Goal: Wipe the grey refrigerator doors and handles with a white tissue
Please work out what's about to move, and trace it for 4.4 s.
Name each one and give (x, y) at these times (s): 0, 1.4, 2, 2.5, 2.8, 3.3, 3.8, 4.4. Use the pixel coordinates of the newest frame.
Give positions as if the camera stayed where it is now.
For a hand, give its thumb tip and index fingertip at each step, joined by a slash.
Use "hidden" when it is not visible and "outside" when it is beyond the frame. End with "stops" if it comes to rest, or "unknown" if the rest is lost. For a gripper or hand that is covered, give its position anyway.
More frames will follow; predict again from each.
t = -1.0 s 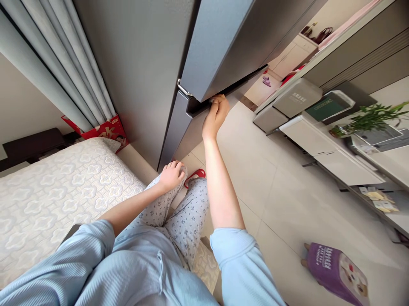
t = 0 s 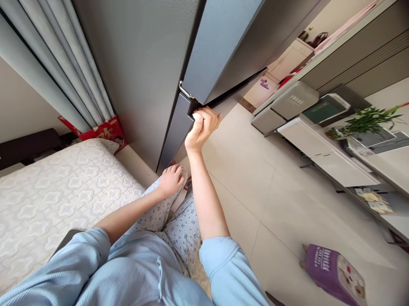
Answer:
white tissue: (196, 114) (212, 106) (229, 96) (228, 96) (228, 96) (227, 96) (216, 102) (199, 113)
right hand: (202, 118)/(193, 115) (218, 109)/(208, 104) (234, 96)/(224, 95) (243, 89)/(236, 92) (240, 91)/(234, 91) (234, 93)/(223, 96) (222, 103)/(213, 101) (204, 115)/(196, 113)

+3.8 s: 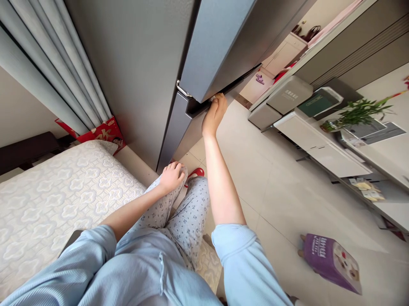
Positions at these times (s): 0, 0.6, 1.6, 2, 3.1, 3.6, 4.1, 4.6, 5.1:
white tissue: (213, 99) (196, 111) hidden hidden (213, 98) (204, 105) (199, 108) (214, 98) (226, 89)
right hand: (218, 101)/(209, 99) (202, 113)/(194, 111) unknown

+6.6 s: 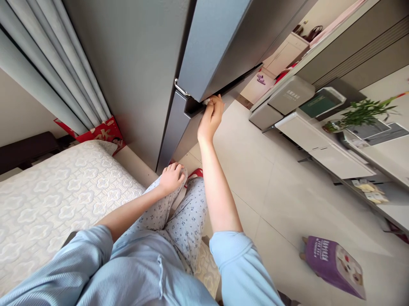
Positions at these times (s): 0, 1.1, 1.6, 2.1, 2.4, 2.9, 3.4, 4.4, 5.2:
white tissue: (207, 101) (204, 104) (221, 93) (232, 86) (234, 84) (230, 86) (223, 91) (207, 101) (195, 109)
right hand: (213, 103)/(204, 103) (210, 104)/(201, 105) (225, 93)/(219, 93) (234, 86)/(230, 85) (237, 84)/(233, 82) (232, 87)/(228, 86) (226, 91)/(220, 92) (212, 101)/(205, 102) (200, 108)/(195, 108)

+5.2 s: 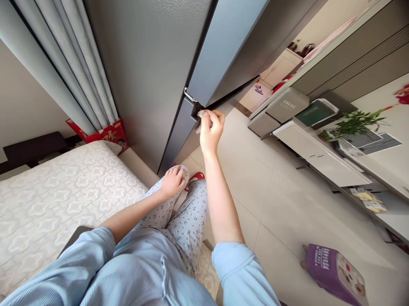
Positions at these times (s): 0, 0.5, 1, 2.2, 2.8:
white tissue: (201, 113) (216, 105) (225, 99) (223, 100) (210, 108)
right hand: (206, 113)/(200, 113) (219, 104)/(213, 105) (227, 98)/(223, 99) (226, 101)/(221, 100) (215, 109)/(208, 108)

